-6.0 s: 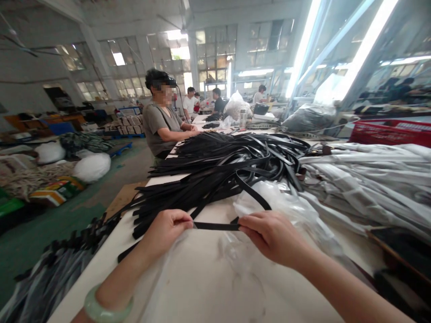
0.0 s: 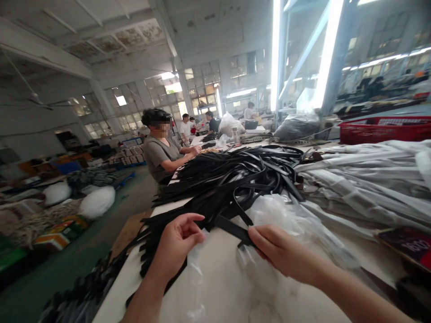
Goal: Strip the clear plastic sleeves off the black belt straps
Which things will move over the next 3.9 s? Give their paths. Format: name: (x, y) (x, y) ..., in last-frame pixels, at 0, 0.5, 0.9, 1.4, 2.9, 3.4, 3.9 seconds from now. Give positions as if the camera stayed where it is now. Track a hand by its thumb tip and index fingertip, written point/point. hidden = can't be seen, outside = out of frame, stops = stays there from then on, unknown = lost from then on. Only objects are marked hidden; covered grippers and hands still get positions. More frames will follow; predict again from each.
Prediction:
black belt strap: (237, 231) (233, 239) (232, 245) (246, 280) (243, 248) (241, 250) (234, 253)
clear plastic sleeve: (195, 278) (193, 291) (195, 296) (216, 321) (215, 312) (224, 310) (226, 316)
left hand: (206, 235)/(203, 219) (206, 240)/(206, 223) (208, 243)/(210, 226) (237, 287)/(244, 264) (239, 279)/(236, 254) (242, 278)/(236, 250) (239, 269)/(229, 234)
right hand: (246, 229)/(263, 256) (243, 240)/(261, 256) (241, 246)/(261, 261) (247, 287)/(267, 286) (249, 225)/(248, 220) (235, 253)/(240, 256) (235, 249)/(248, 253)

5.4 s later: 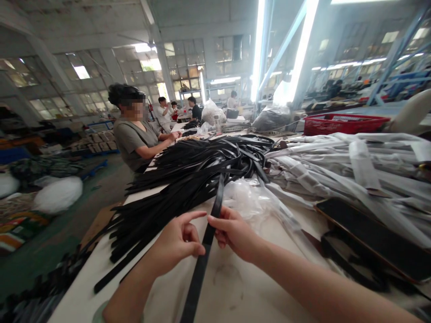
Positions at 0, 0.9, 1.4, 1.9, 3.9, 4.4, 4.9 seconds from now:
black belt strap: (209, 233) (201, 241) (196, 249) (198, 238) hidden hidden hidden
clear plastic sleeve: (195, 287) (188, 286) (188, 272) (184, 271) hidden hidden hidden
left hand: (206, 254)/(207, 216) (203, 245)/(203, 214) (203, 244)/(202, 217) (205, 230)/(207, 250) unknown
right hand: (206, 220)/(211, 220) (198, 231)/(206, 242) (196, 237)/(204, 248) (216, 199)/(219, 209) (230, 243)/(218, 234) unknown

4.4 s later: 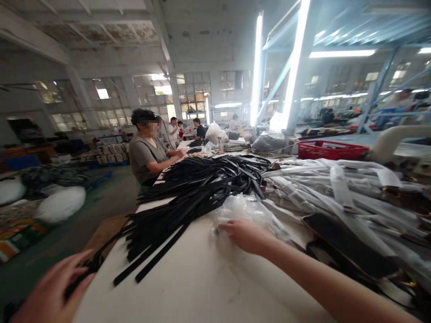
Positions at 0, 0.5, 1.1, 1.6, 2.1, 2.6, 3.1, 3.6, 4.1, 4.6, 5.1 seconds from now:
black belt strap: (223, 228) (229, 228) (221, 228) (222, 226) (223, 230) (217, 226) (214, 229) (214, 235) (214, 244) (211, 248) (217, 256)
clear plastic sleeve: hidden (230, 238) hidden hidden (152, 297) (190, 258) (191, 266) (195, 265) (200, 258) (185, 276) (206, 277)

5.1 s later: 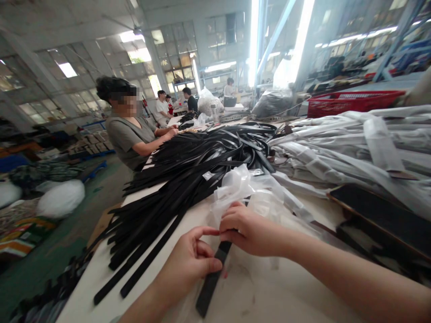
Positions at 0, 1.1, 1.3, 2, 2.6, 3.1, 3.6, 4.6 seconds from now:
black belt strap: (218, 262) (211, 267) (208, 266) (205, 247) (206, 248) (190, 249) (201, 243) (182, 260)
clear plastic sleeve: (205, 298) (192, 296) (191, 293) (119, 297) (109, 269) (70, 297) (125, 282) (166, 269)
left hand: (225, 266)/(217, 234) (216, 259)/(210, 231) (217, 257)/(211, 238) (205, 249)/(197, 271) (209, 254)/(192, 252) (200, 255)/(185, 255) (205, 252)/(191, 254) (160, 283)/(156, 271)
right hand: (220, 236)/(224, 245) (225, 237)/(229, 245) (227, 229)/(234, 238) (223, 232)/(225, 242) (223, 239)/(226, 243) (227, 239)/(231, 241) (223, 236)/(228, 235) (224, 235)/(225, 244)

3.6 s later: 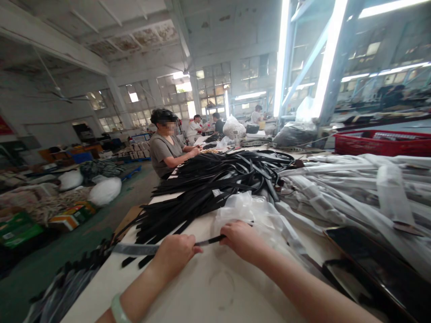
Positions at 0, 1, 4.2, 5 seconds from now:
black belt strap: (201, 243) (185, 249) hidden hidden
clear plastic sleeve: (148, 250) (174, 251) hidden hidden
clear plastic sleeve: hidden hidden (155, 297) (205, 256)
left hand: (202, 250)/(192, 250) (168, 260)/(167, 252) (171, 282)/(156, 294) (215, 239)/(212, 243)
right hand: (219, 242)/(223, 243) (217, 238)/(217, 247) (225, 219)/(231, 232) (208, 230)/(213, 239)

